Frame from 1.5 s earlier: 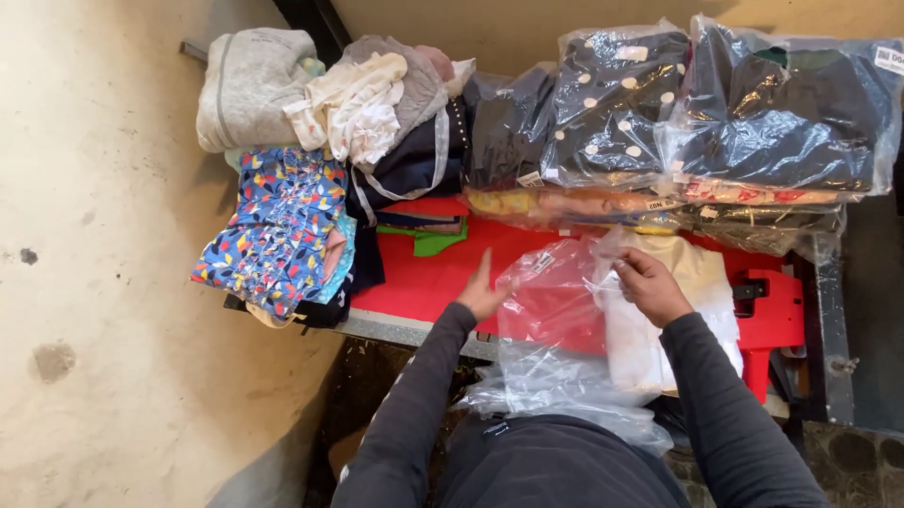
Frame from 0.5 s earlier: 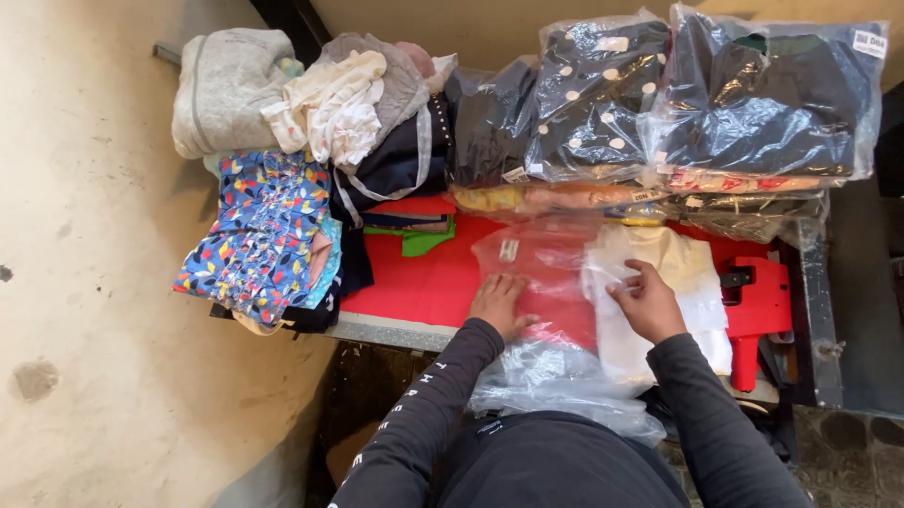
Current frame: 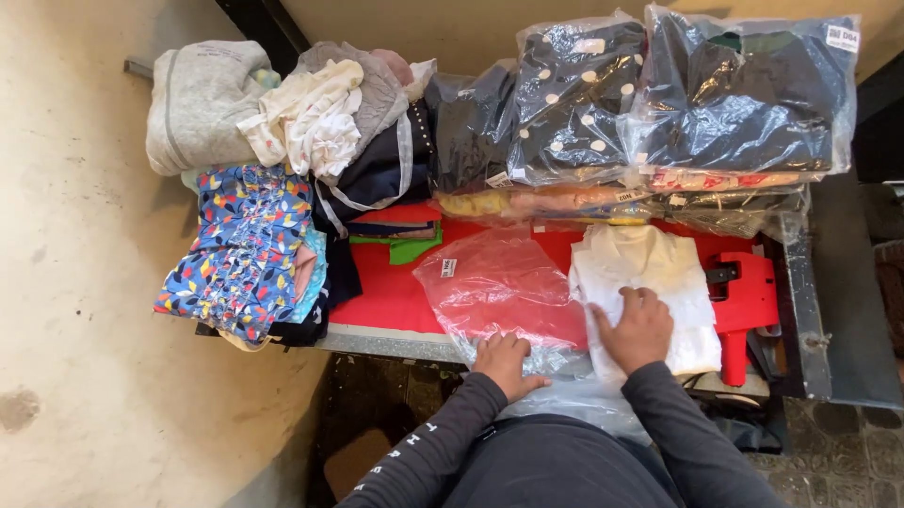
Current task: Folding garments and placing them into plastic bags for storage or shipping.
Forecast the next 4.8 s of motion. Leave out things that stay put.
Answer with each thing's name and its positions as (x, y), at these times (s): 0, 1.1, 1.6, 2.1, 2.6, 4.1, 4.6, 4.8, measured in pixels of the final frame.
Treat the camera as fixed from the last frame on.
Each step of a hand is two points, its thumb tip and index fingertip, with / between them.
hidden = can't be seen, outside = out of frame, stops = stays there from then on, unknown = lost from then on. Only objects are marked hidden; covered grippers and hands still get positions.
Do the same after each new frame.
clear plastic bag: (501, 296) (500, 287) (496, 284) (506, 284) (492, 275) (559, 287) stops
white garment: (644, 296) (631, 274) (617, 281) (640, 270) (568, 313) (554, 295) stops
left hand: (547, 383)/(525, 357) (520, 337)/(511, 319) (505, 318)/(512, 325) (513, 298)/(525, 273) (518, 309)/(539, 263) (543, 349)/(527, 314) (534, 331)/(536, 328) (539, 338)/(534, 326)
right hand: (594, 308)/(623, 292) (634, 287)/(656, 288) (600, 304)/(637, 276) (642, 294)/(652, 268) (582, 336)/(580, 306) (568, 327)/(573, 317) (577, 336)/(581, 306) (587, 334)/(589, 309)

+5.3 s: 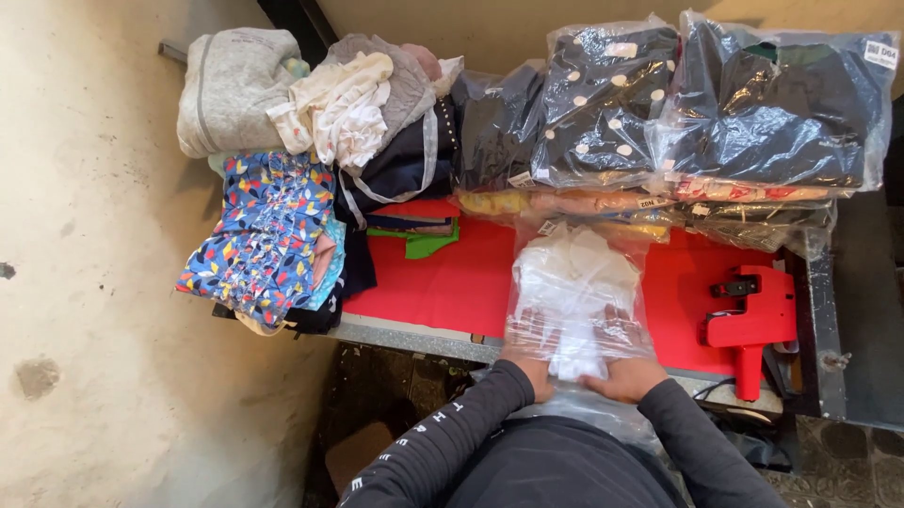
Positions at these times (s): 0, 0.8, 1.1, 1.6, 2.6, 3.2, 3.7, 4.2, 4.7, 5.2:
clear plastic bag: (579, 292) (580, 289) (579, 290) (580, 294) (577, 300) (579, 303) (578, 306) (640, 277) (570, 296) (569, 297)
white garment: (575, 294) (578, 286) (577, 286) (579, 290) (578, 286) (580, 296) (578, 302) (640, 277) (570, 293) (569, 294)
left hand: (553, 386)/(558, 330) (550, 339)/(553, 330) (546, 340)/(548, 322) (546, 344)/(548, 330) (533, 353)/(537, 337) (558, 368)/(554, 346) (549, 360)/(550, 340) (531, 303)/(545, 305) (534, 330)/(510, 293) (546, 355)/(544, 336)
right hand: (581, 383)/(597, 325) (602, 345)/(595, 320) (585, 352)/(593, 324) (585, 355)/(590, 341) (573, 352)/(571, 326) (586, 408)/(590, 404) (616, 330)/(640, 324) (610, 319)/(615, 280) (596, 340)/(602, 314) (589, 365)/(584, 339)

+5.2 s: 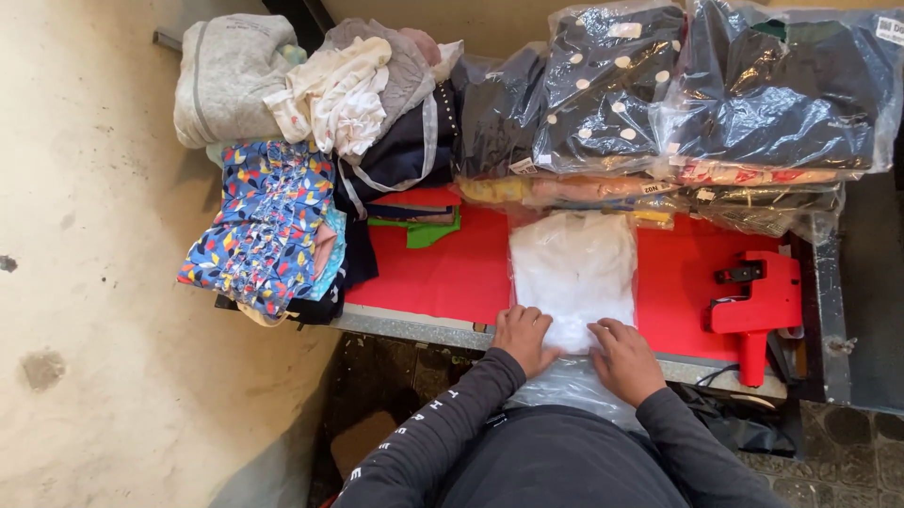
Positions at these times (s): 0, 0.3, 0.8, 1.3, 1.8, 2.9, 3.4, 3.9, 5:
clear plastic bag: (573, 285) (571, 284) (570, 277) (569, 277) (568, 281) (571, 283) (572, 286) (642, 259) (588, 280)
white garment: (573, 282) (571, 280) (570, 275) (569, 274) (568, 278) (571, 279) (572, 285) (642, 255) (588, 280)
left hand: (551, 343)/(548, 325) (537, 327)/(537, 323) (525, 320)/(524, 325) (507, 360)/(525, 342) (494, 366)/(513, 342) (511, 321)/(498, 306) (519, 321)/(513, 321) (552, 304)/(562, 306) (546, 327)/(522, 313)
right hand: (594, 353)/(589, 327) (600, 359)/(595, 335) (600, 338)/(597, 326) (609, 368)/(609, 346) (622, 356)/(619, 349) (624, 336)/(644, 320) (613, 325)/(629, 320) (641, 290)/(652, 294) (621, 305)/(637, 280)

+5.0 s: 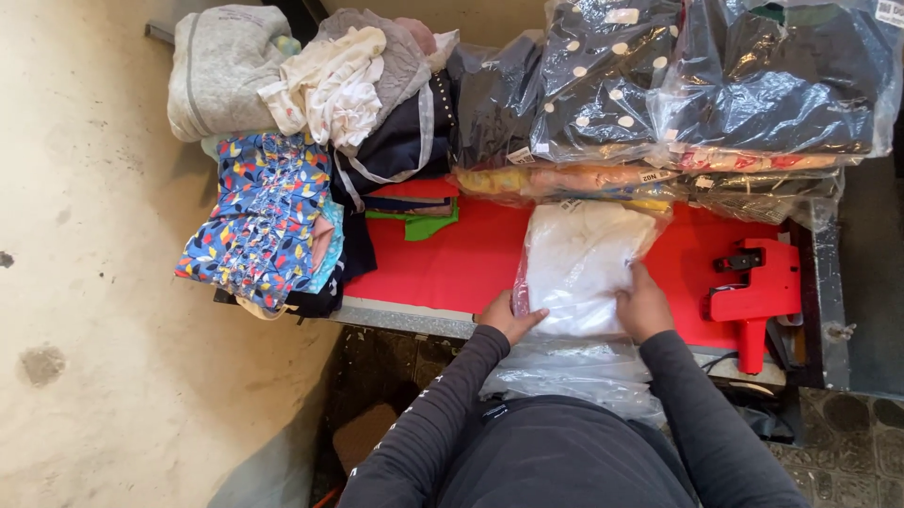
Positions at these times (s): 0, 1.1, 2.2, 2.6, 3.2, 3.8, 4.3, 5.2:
red price label gun: (759, 285) (759, 285) (759, 285) (759, 285) (759, 285) (759, 285) (759, 285) (731, 294)
left hand: (543, 315)/(520, 302) (536, 320)/(515, 300) (539, 336)/(517, 330) (561, 343)/(577, 293) (574, 340)/(565, 270) (536, 350)/(561, 304) (546, 299)/(548, 304) (516, 322)/(520, 301)
right hand: (618, 293)/(634, 268) (631, 327)/(641, 295) (622, 390)/(654, 351) (602, 328)/(618, 280) (580, 297)/(595, 262) (601, 349)/(590, 305) (618, 334)/(613, 316) (709, 342)/(736, 331)

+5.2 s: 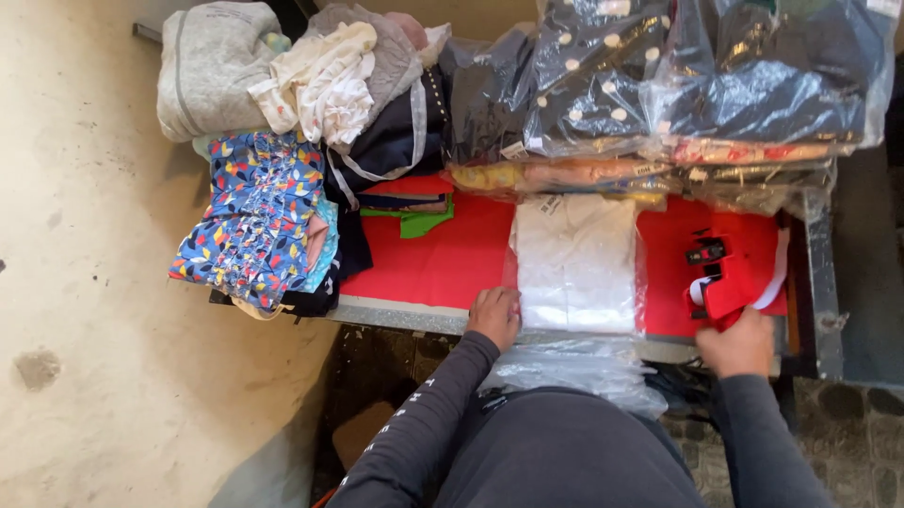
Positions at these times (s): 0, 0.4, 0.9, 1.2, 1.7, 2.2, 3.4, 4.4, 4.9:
red price label gun: (727, 282) (616, 318) (607, 322) (691, 285) (727, 279) stops
left hand: (514, 316)/(518, 295) (537, 270)/(550, 272) (545, 273)/(545, 277) (517, 315)/(508, 321) (507, 328)/(500, 332) (520, 321)/(494, 311) (539, 302)/(525, 286) (522, 328)/(516, 279) (521, 305)/(514, 296)
right hand: (706, 331)/(734, 319) (615, 345)/(618, 328) (624, 352)/(627, 328) (685, 333)/(705, 326) (715, 333)/(758, 311) (624, 310)/(648, 312) (621, 287)/(643, 279) (619, 301)/(632, 275) (614, 306)/(636, 294)

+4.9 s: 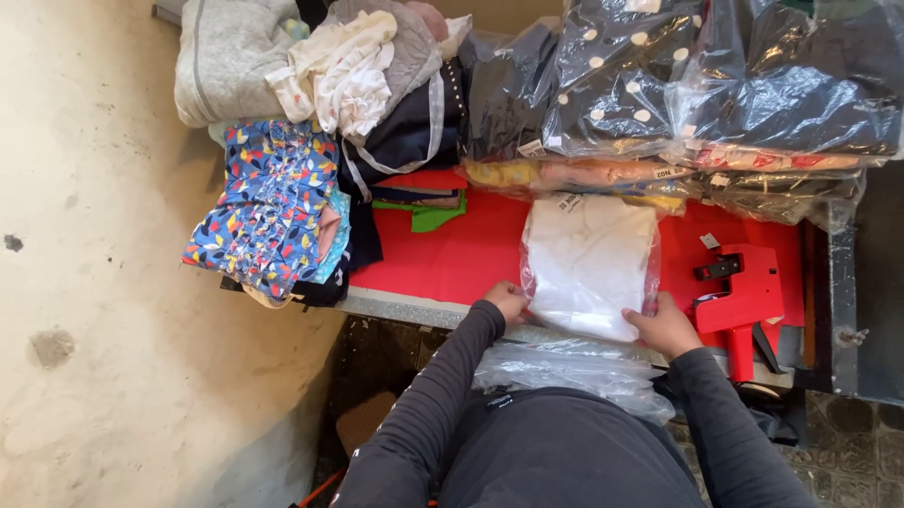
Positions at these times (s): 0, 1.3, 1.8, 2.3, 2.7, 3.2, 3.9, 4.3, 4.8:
clear plastic bag: (590, 267) (522, 66) stops
white garment: (590, 267) (522, 66) (516, 71) stops
blue garment with colorful leaf print: (268, 205) (268, 205) (268, 205) (268, 205) (279, 209) (527, 277) (515, 270) (506, 283) (562, 264)
left hand: (528, 305)/(522, 296) (469, 115)/(439, 90) (479, 170)/(474, 150) (373, 231)/(367, 219) (328, 221)/(309, 211) (451, 266)/(459, 251) (526, 304)/(525, 264) (512, 216)/(516, 227) (436, 208)/(459, 206)
right hand: (624, 312)/(647, 301) (561, 99)/(590, 56) (533, 154)/(553, 121) (511, 307)/(520, 267) (511, 314)/(520, 276) (525, 282)/(535, 258) (573, 293)/(550, 290) (523, 328)/(574, 251) (670, 272)/(666, 263)

